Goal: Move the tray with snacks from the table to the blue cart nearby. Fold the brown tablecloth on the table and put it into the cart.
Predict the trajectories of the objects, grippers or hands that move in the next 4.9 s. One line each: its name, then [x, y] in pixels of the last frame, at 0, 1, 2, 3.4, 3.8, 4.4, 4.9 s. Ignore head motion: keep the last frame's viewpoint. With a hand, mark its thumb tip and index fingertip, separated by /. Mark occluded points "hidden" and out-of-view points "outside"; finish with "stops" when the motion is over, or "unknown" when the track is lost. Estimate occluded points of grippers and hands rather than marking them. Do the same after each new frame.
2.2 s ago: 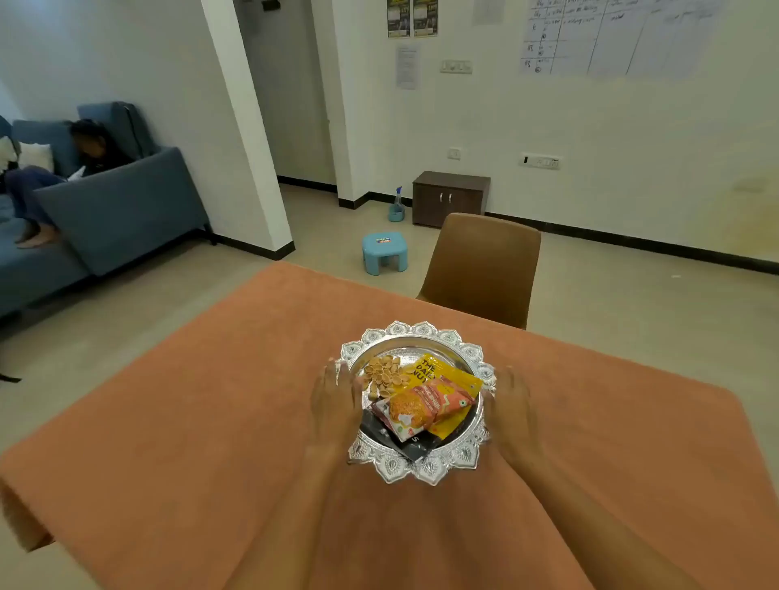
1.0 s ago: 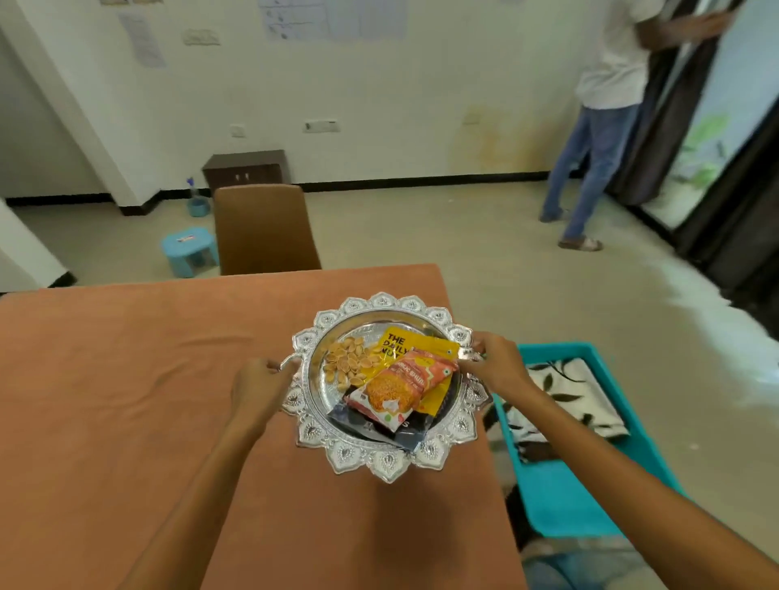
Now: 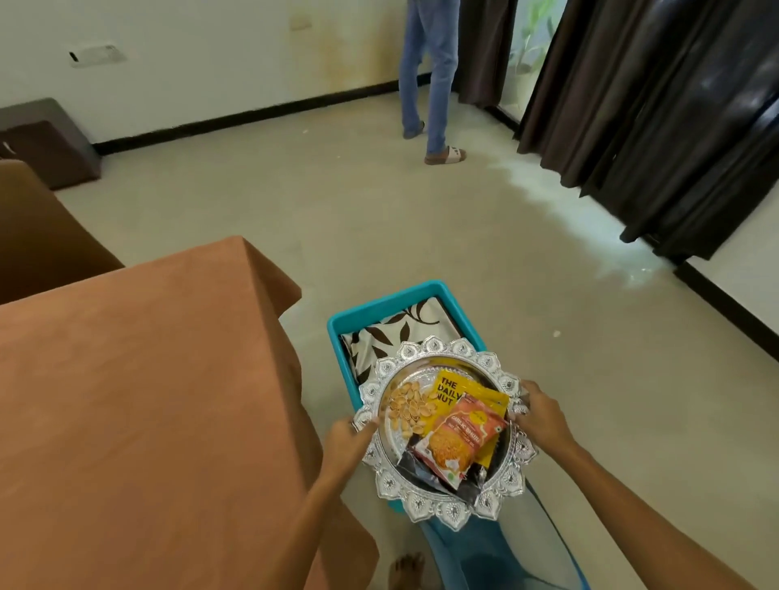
silver tray with snacks: [443, 431] [449, 441] [449, 439] [461, 393] stops
brown tablecloth: [140, 432] [140, 432] [140, 432] outside outside outside outside
left hand: [377, 417]/[365, 437] [394, 429]/[386, 437] [403, 457]/[388, 407] outside outside outside [65, 416]/[58, 388]
right hand: [510, 416]/[516, 387] [509, 425]/[516, 398] [499, 427]/[513, 400] outside [178, 585]/[172, 588] outside [98, 397]/[103, 377]

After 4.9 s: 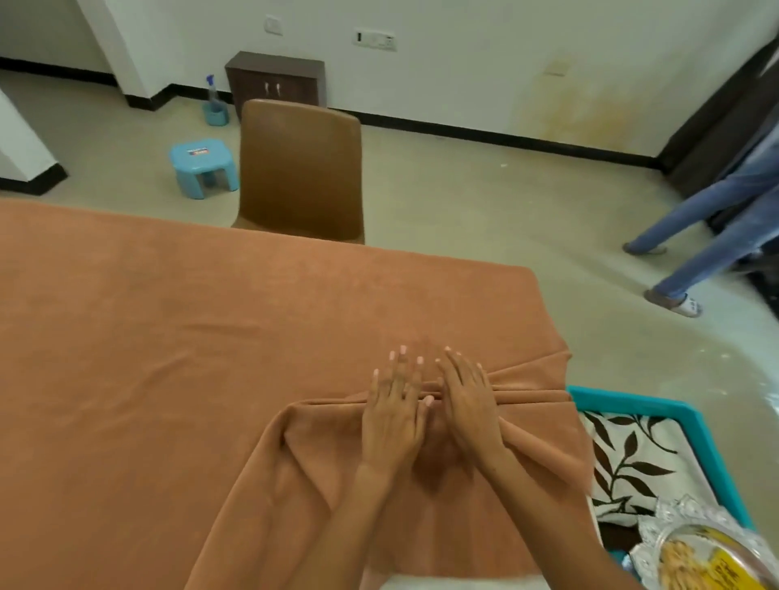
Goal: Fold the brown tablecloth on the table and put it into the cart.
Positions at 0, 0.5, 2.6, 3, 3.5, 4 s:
brown tablecloth: [256, 395] [326, 369] [171, 445] [180, 434] [161, 452] [137, 434]
left hand: [425, 394]/[416, 359] [466, 379]/[459, 352] [277, 445]/[263, 406] [285, 456]/[284, 427] [246, 497]/[237, 455] outside
right hand: [445, 387]/[439, 364] [494, 321]/[502, 296] [334, 448]/[346, 413] [327, 430]/[335, 402] [309, 452]/[311, 432] outside

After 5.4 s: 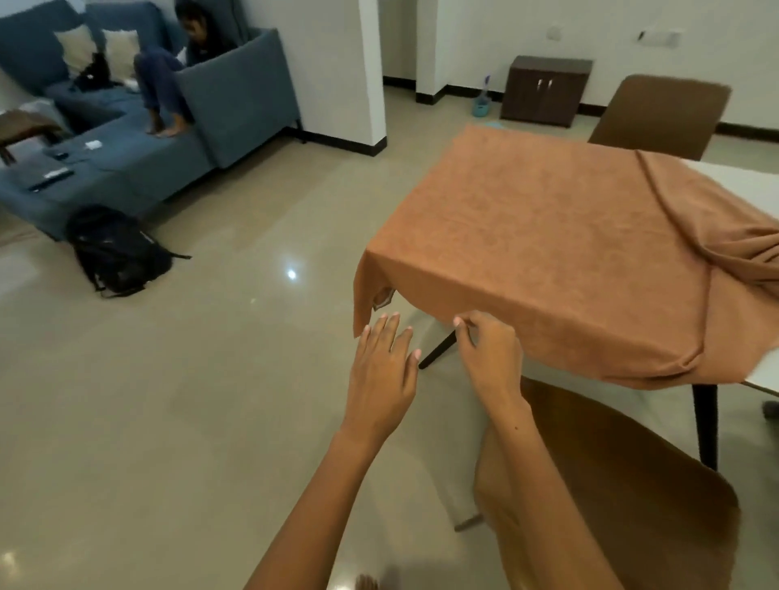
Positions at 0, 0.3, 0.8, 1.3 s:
brown tablecloth: [584, 249] [584, 249] [584, 249] [563, 272]
left hand: [412, 349]/[407, 333] [394, 270]/[397, 260] [385, 220]/[387, 218] [389, 223]/[392, 215]
right hand: [461, 318]/[458, 324] [454, 262]/[452, 268] [405, 225]/[412, 228] [399, 230]/[400, 235]

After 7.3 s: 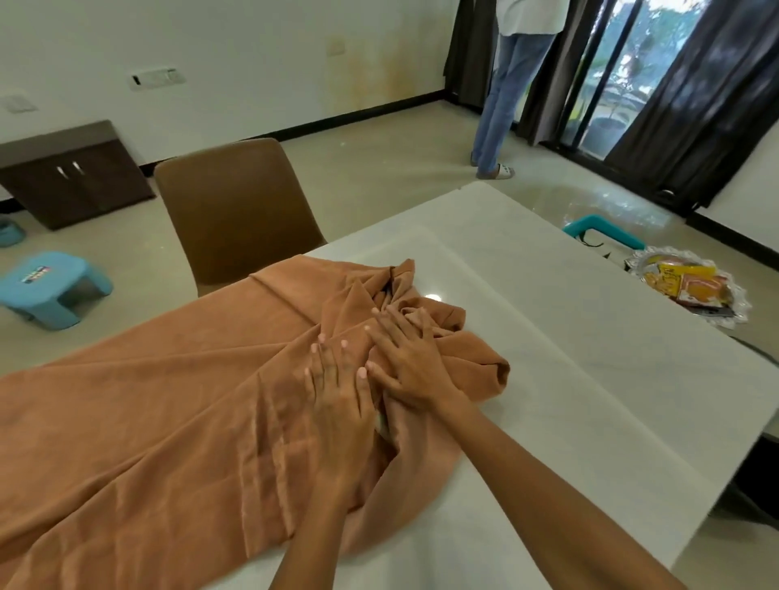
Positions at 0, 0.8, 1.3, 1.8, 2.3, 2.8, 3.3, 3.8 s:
brown tablecloth: [256, 420] [265, 450] [155, 441] [129, 447] [329, 419] [369, 411] [386, 395] [394, 399]
left hand: [353, 369]/[332, 344] [145, 492]/[135, 459] outside outside [243, 432]/[233, 395] [303, 399]/[291, 370] [376, 327]/[358, 289] [443, 360]/[443, 340]
right hand: [365, 357]/[368, 321] [200, 441]/[205, 436] outside/[12, 452] [57, 457]/[39, 459] [391, 372]/[375, 355] [308, 387]/[307, 349] [461, 330]/[449, 327] [465, 433]/[514, 379]

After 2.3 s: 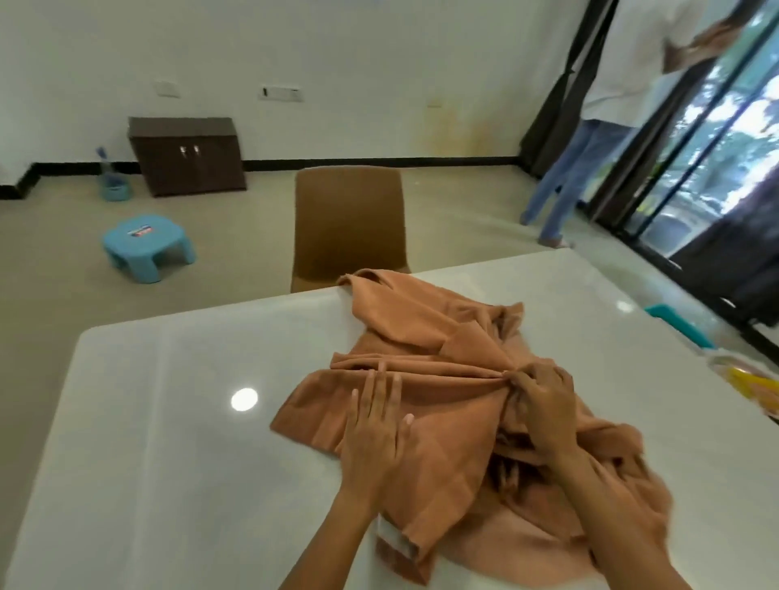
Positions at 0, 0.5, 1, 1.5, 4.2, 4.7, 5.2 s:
brown tablecloth: [469, 420] [503, 423] [519, 413] [506, 421] hidden hidden [478, 444]
left hand: [407, 408]/[392, 377] [454, 396]/[438, 370] [532, 353]/[516, 318] [557, 399]/[551, 382] unknown
right hand: [521, 395]/[511, 377] [454, 388]/[455, 356] [588, 376]/[574, 371] [576, 468]/[622, 433] unknown

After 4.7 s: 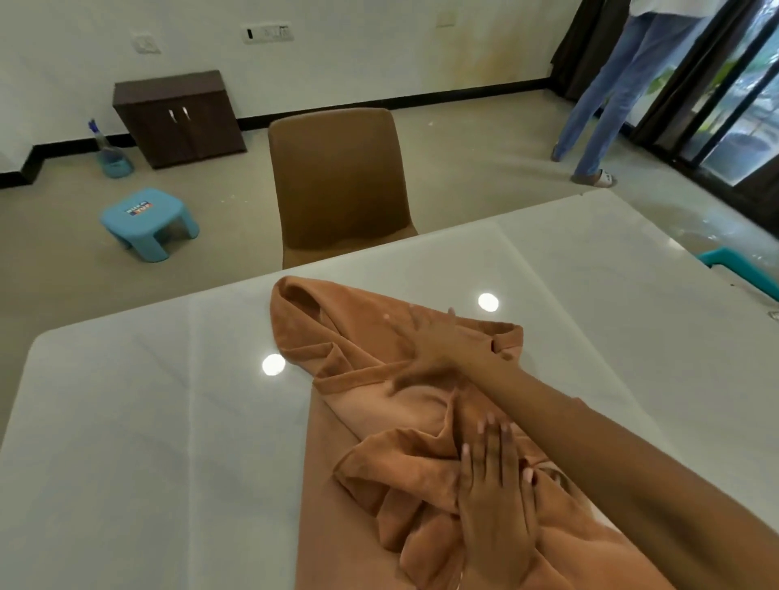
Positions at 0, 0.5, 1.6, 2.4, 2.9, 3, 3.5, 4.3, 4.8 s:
brown tablecloth: hidden [461, 471] [457, 472] [497, 509] [468, 476] [472, 478] [502, 536] [515, 561] [518, 552]

